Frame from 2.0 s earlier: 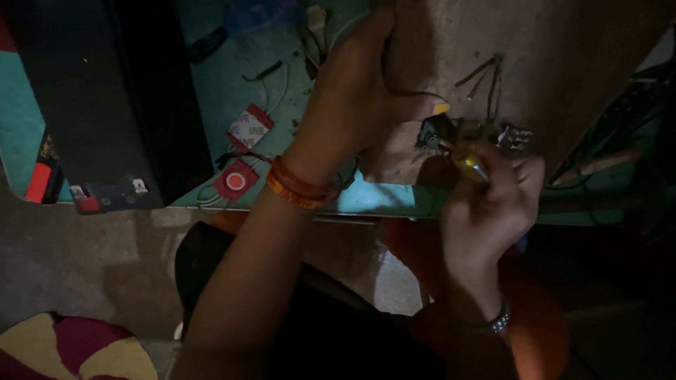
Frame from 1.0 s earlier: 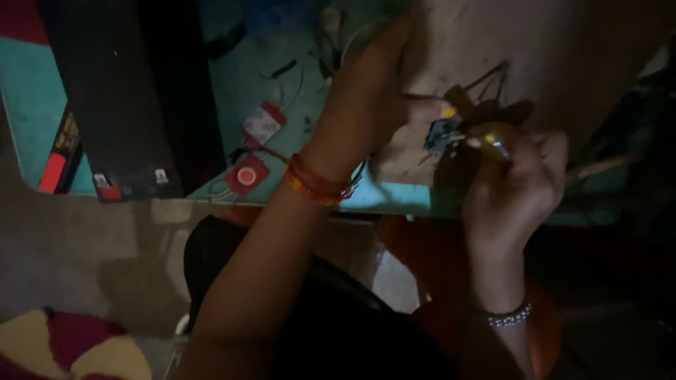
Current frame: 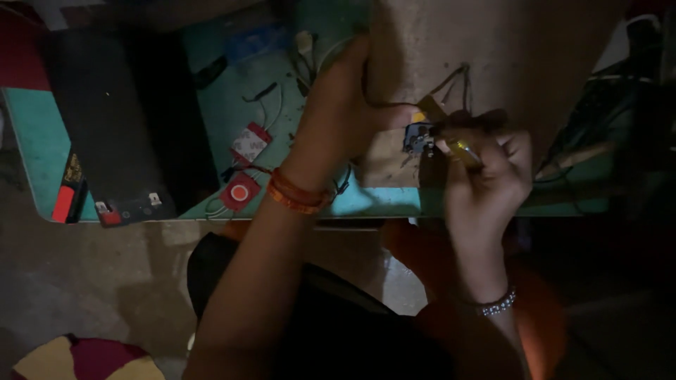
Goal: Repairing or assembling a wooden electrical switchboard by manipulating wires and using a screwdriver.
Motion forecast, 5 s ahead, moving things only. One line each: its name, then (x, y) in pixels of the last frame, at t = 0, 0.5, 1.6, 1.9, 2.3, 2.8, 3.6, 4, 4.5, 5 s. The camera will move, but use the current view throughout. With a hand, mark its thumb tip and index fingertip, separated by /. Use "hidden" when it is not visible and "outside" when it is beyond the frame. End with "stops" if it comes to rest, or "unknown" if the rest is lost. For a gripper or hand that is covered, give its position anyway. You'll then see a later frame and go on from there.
yellow-handled screwdriver: (464, 152) (467, 137) (449, 156) (442, 151) (444, 145) (446, 149) (446, 144) (453, 138) (464, 136) (474, 149)
left hand: (414, 115)/(387, 43) (419, 109)/(391, 40) (422, 104)/(399, 33) (426, 101)/(402, 31) (424, 102)/(402, 27) (428, 98)/(403, 27) (434, 99)/(409, 29) (429, 99)/(406, 23) (425, 95)/(403, 30) (425, 99)/(404, 32)
right hand: (452, 146)/(450, 138) (450, 141)/(463, 132) (447, 147)/(449, 124) (449, 154)/(451, 128) (447, 152)/(454, 129) (443, 151)/(451, 129) (447, 153)/(450, 128) (453, 150)/(466, 128) (443, 134)/(456, 137) (446, 138)/(455, 133)

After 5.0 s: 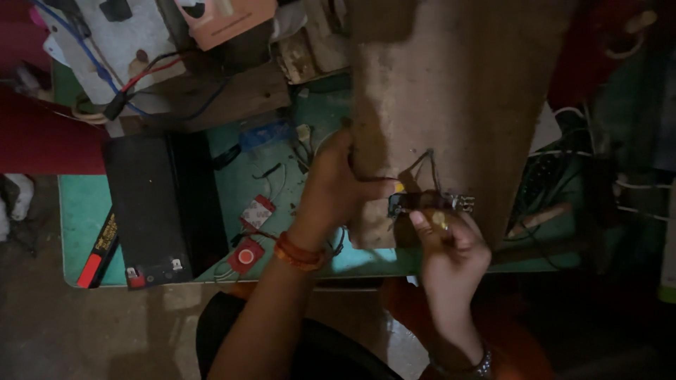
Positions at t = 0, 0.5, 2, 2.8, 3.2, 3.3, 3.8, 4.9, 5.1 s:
yellow-handled screwdriver: (439, 224) (438, 226) (448, 211) (444, 206) (441, 205) (442, 205) (442, 205) (443, 212) (437, 229)
left hand: (395, 187)/(375, 139) (397, 186)/(367, 141) (398, 193)/(362, 143) (394, 225)/(378, 162) (388, 227)/(348, 163) (388, 226)/(347, 160) (380, 220)/(343, 153) (390, 229)/(397, 180) (389, 230)/(398, 180)

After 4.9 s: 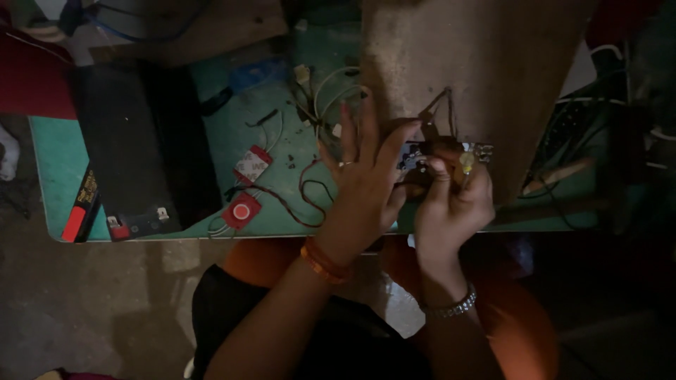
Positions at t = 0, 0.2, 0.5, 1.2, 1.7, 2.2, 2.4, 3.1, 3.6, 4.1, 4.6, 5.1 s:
yellow-handled screwdriver: (466, 163) (458, 182) (439, 203) (431, 183) (448, 150) (452, 168) (460, 164) (456, 158) (458, 160) (441, 160) (447, 158) (455, 191)
left hand: (403, 183)/(416, 125) (401, 183)/(417, 125) (407, 181)/(418, 126) (405, 179)/(417, 125) (416, 181)/(411, 117) (413, 183)/(422, 124) (416, 190)/(423, 125) (416, 190)/(419, 132) (417, 188)/(420, 131) (419, 186)/(414, 126) (425, 185)/(393, 116) (423, 186)/(393, 115)
right hand: (439, 157)/(443, 151) (438, 168)/(444, 155) (433, 186)/(438, 180) (440, 193)/(436, 163) (441, 151)/(446, 143) (433, 171)/(447, 168) (440, 162)/(454, 160) (460, 162)/(453, 152) (463, 161)/(460, 149) (440, 164)/(451, 150) (444, 156)/(438, 156) (451, 169)/(444, 164)

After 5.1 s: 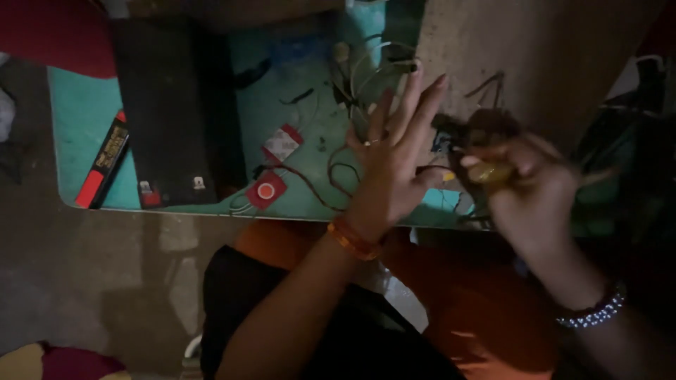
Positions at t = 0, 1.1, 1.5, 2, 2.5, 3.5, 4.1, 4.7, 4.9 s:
yellow-handled screwdriver: (490, 172) (446, 198) (443, 197) (536, 174) (527, 168) (521, 169) (515, 178) (554, 171) (549, 173)
thin wire strand: hidden hidden hidden hidden (471, 170) (464, 178) (457, 181) hidden hidden
left hand: (456, 165)/(444, 85) (420, 89)/(368, 25) (375, 68)/(337, 25) (434, 171)/(435, 145) (444, 189)/(454, 171) (439, 197)/(451, 179) (439, 194)/(450, 179) (312, 124)/(304, 110) (322, 121)/(319, 112)
right hand: (488, 149)/(482, 144) (435, 203)/(446, 203) (427, 211)/(442, 214) (504, 166)/(501, 167) (499, 159)/(487, 166) (490, 166)/(487, 182) (474, 168)/(476, 175) (512, 156)/(521, 151) (506, 158)/(516, 153)

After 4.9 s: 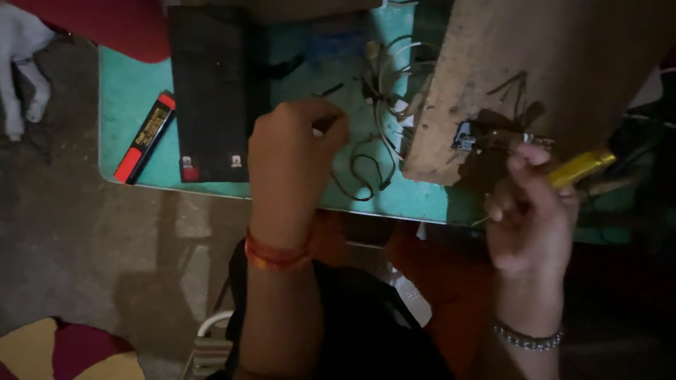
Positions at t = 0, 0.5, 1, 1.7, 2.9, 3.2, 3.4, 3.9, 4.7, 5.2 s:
yellow-handled screwdriver: (560, 176) (575, 182) (614, 207) (629, 192) (604, 184) (583, 188) (561, 204) (548, 179) (552, 169) (485, 185)
left hand: (343, 118)/(340, 110) (329, 72)/(308, 36) (413, 103)/(399, 58) (444, 70)/(431, 18) (474, 70)/(450, 16) (480, 61)/(456, 0) (480, 62)/(457, 9) (476, 66)/(461, 12) (472, 62)/(464, 11) (478, 60)/(469, 14)
right hand: (518, 161)/(528, 156) (526, 164)/(538, 161) (596, 181)/(585, 168) (639, 180)/(591, 156) (606, 179)/(617, 162) (586, 172)/(589, 163) (554, 185)/(561, 179) (505, 153)/(499, 153) (502, 150)/(511, 151) (454, 169)/(465, 167)

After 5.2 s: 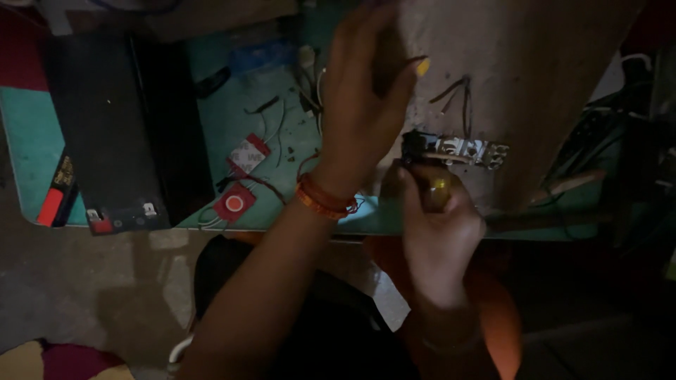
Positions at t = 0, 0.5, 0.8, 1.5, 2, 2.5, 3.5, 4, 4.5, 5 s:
yellow-handled screwdriver: (438, 192) (437, 189) (437, 189) (441, 194) (441, 196) (440, 196) (491, 223) (483, 191) (486, 191) (482, 185)
left hand: (416, 63)/(393, 17) (417, 64)/(386, 15) (414, 64)/(383, 15) (414, 65)/(382, 15) (415, 66)/(383, 18) (414, 67)/(383, 20) (407, 66)/(394, 31) (411, 67)/(391, 38) stops
right hand: (406, 177)/(418, 174) (403, 173)/(410, 172) (404, 171)/(412, 173) (405, 175)/(409, 178) (406, 177)/(408, 177) (407, 172)/(409, 175) (471, 193)/(448, 193) (505, 176)/(468, 180) (513, 176)/(481, 181) (509, 165)/(476, 169)

